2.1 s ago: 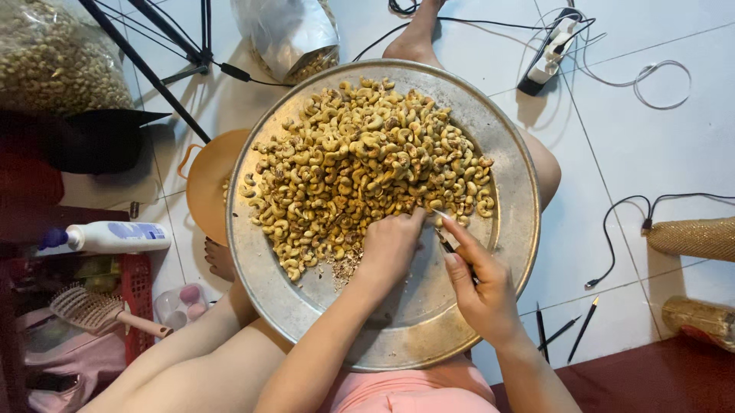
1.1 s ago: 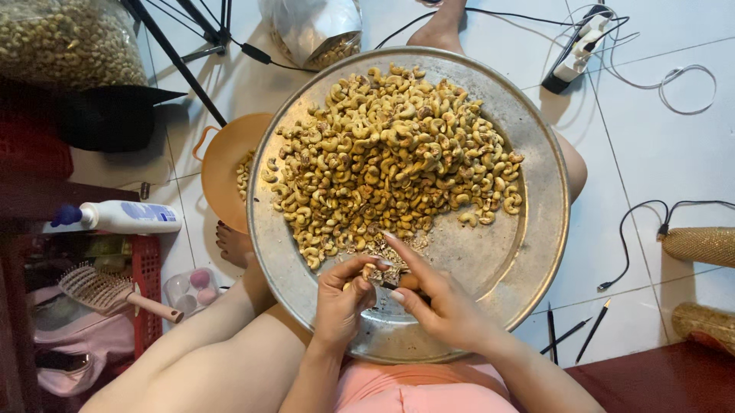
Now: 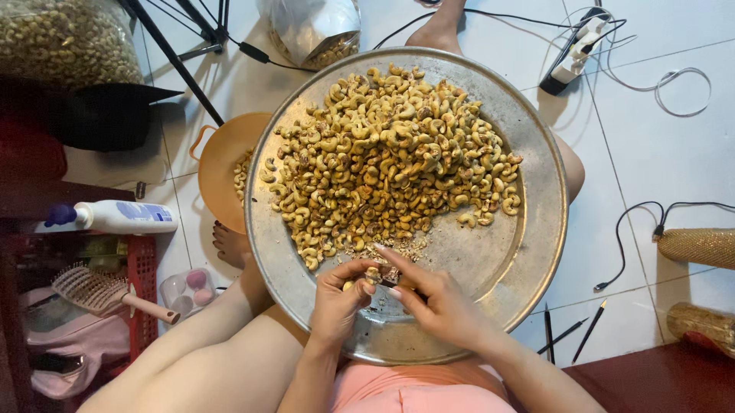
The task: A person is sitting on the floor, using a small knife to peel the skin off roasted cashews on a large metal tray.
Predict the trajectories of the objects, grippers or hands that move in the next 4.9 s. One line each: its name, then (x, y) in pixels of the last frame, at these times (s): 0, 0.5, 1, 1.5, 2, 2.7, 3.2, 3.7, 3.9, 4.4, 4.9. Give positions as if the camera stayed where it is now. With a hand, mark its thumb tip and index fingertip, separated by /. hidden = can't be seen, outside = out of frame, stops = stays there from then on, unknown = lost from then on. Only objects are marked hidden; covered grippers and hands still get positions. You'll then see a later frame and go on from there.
right hand: (393, 292)/(380, 249) (393, 290)/(375, 254) (396, 291)/(373, 258) (393, 288)/(382, 258) (399, 282)/(383, 258) (402, 290)/(407, 229) (399, 289)/(403, 230) (399, 286)/(393, 249) (399, 290)/(392, 242) (399, 285)/(392, 255) (404, 289)/(392, 238)

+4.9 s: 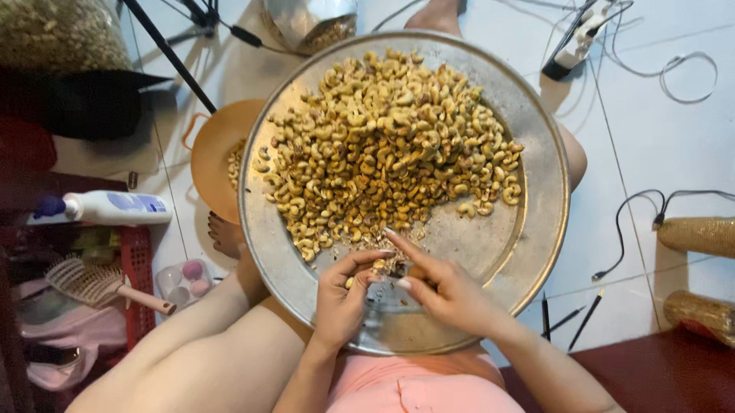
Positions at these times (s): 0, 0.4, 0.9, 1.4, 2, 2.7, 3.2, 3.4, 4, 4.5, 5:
small black-handled knife: (396, 274) (397, 275) (396, 278) (395, 281) (397, 269) (395, 272) (396, 269) (399, 266) (418, 256) (416, 255) (406, 256)
left hand: (376, 268)/(387, 254) (378, 269)/(380, 249) (374, 268)/(380, 254) (375, 269)/(386, 257) (377, 271)/(382, 258) (381, 275)/(382, 257) (379, 275)/(381, 258) (377, 276)/(379, 258) (164, 181)/(184, 176) (361, 238)/(342, 229) (345, 247)/(348, 240)
right hand: (402, 282)/(389, 230) (403, 286)/(393, 235) (396, 283)/(386, 227) (398, 288)/(383, 232) (402, 279)/(398, 234) (399, 279)/(392, 236) (399, 279)/(398, 235) (402, 278)/(405, 229) (421, 265)/(424, 221) (416, 264)/(417, 224) (409, 266)/(395, 239)

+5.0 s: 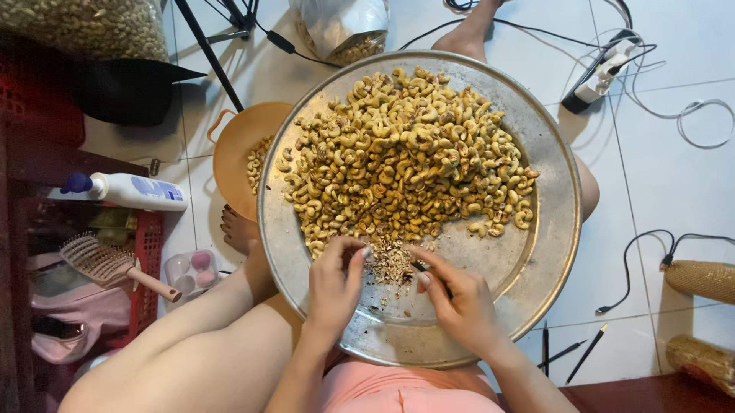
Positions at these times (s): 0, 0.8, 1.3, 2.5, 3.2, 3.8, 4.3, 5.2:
small black-handled knife: (420, 267) (410, 277) (400, 287) (402, 280) (405, 283) (405, 288) stops
roasted cashew: hidden (378, 266) (382, 277) (382, 273) (383, 278) (384, 282) (382, 281) (386, 275)
left hand: (362, 252)/(365, 246) (375, 272)/(387, 254) (377, 288)/(391, 270) (385, 283)/(386, 262) (395, 285)/(390, 267) (398, 293)/(391, 274) (394, 294)/(387, 270) (381, 286)/(397, 271)
right hand: (423, 277)/(412, 249) (412, 284)/(404, 237) (403, 293)/(387, 255) (409, 292)/(400, 256) (412, 294)/(395, 258) (412, 297)/(394, 266) (416, 297)/(394, 267) (403, 299)/(392, 252)

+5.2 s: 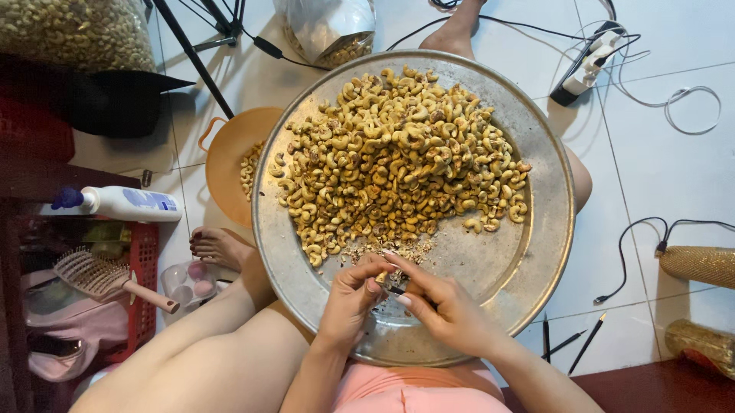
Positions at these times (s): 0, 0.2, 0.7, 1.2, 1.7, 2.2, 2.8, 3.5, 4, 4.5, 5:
small black-handled knife: (396, 290) (401, 286) (403, 279) (431, 265) (428, 269) (416, 277) (405, 277) (405, 276) (414, 268) (401, 277) (399, 276)
roasted cashew: hidden hidden hidden hidden (375, 250) (381, 268) (384, 272) (385, 274) (380, 259) (382, 267) (382, 269)
left hand: (377, 287)/(392, 271) (380, 279)/(391, 270) (372, 286)/(390, 269) (378, 232)/(369, 219) (383, 256)/(376, 241) (385, 271)/(393, 254) (390, 272)/(400, 264) (393, 278)/(394, 268) (379, 263)/(394, 244) (377, 275)/(389, 257) (376, 273)/(389, 257)
right hand: (400, 298)/(386, 253) (407, 295)/(389, 252) (405, 290)/(402, 255) (433, 275)/(425, 244) (429, 279)/(418, 248) (419, 283)/(405, 234) (409, 285)/(396, 243) (408, 288)/(391, 257) (416, 279)/(404, 244) (401, 287)/(390, 245) (400, 287)/(390, 249)

